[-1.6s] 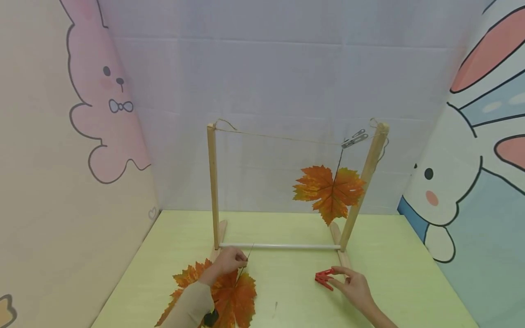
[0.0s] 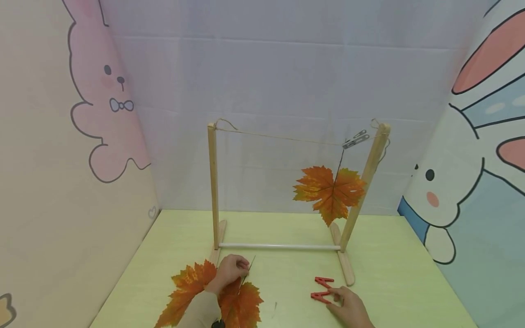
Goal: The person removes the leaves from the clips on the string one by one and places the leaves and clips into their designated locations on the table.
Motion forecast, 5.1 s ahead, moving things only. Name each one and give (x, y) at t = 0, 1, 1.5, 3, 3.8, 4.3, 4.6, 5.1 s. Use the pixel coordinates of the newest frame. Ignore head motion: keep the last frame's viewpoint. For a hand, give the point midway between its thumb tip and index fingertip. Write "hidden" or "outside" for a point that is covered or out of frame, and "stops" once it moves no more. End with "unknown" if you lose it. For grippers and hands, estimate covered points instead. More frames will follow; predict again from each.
orange maple leaf: (239, 306) (256, 307) stops
left hand: (247, 270) (259, 238) (265, 224) (300, 182) (327, 161) (340, 157) (342, 160) (342, 165)
right hand: (325, 299) (334, 275) (341, 252) (363, 188) (365, 165) (363, 157) (368, 145) (364, 136)

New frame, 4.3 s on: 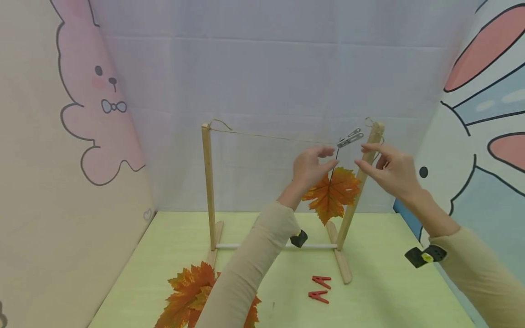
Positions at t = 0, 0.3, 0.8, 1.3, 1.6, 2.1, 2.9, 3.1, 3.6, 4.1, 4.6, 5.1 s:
orange maple leaf: (330, 193) (330, 193) (331, 193) (328, 192) (326, 192) (324, 191) (315, 193) (312, 194) (300, 200) (285, 207) (274, 217) (265, 231)
gray clothespin: (350, 138) (350, 138) (350, 138) (350, 139) (350, 140) (351, 142) (354, 133) (353, 131) (350, 136) (342, 150) (337, 176) (335, 200)
left hand: (335, 156) (337, 159) (338, 164) (335, 164) (335, 165) (334, 165) (325, 168) (321, 168) (307, 173) (293, 179) (283, 189) (275, 203)
right hand: (358, 155) (362, 144) (359, 135) (355, 133) (356, 136) (358, 141) (364, 131) (363, 131) (360, 137) (352, 153) (346, 179) (342, 202)

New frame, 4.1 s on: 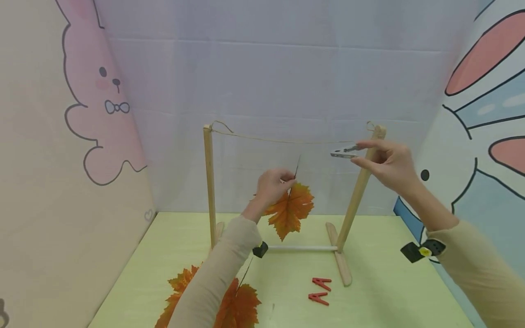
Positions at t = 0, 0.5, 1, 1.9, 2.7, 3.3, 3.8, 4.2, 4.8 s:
orange maple leaf: (287, 209) (276, 219) (266, 232) (263, 253) (255, 282) (257, 298) (257, 306) stops
gray clothespin: (344, 152) (338, 178) (336, 201) (331, 229) (333, 260) (348, 282) (344, 285) (344, 288) (344, 290)
left hand: (294, 180) (284, 191) (276, 204) (273, 222) (268, 248) (267, 266) (264, 276) stops
right hand: (354, 155) (347, 181) (344, 204) (336, 230) (338, 260) (352, 280) (348, 284) (348, 287) (349, 291)

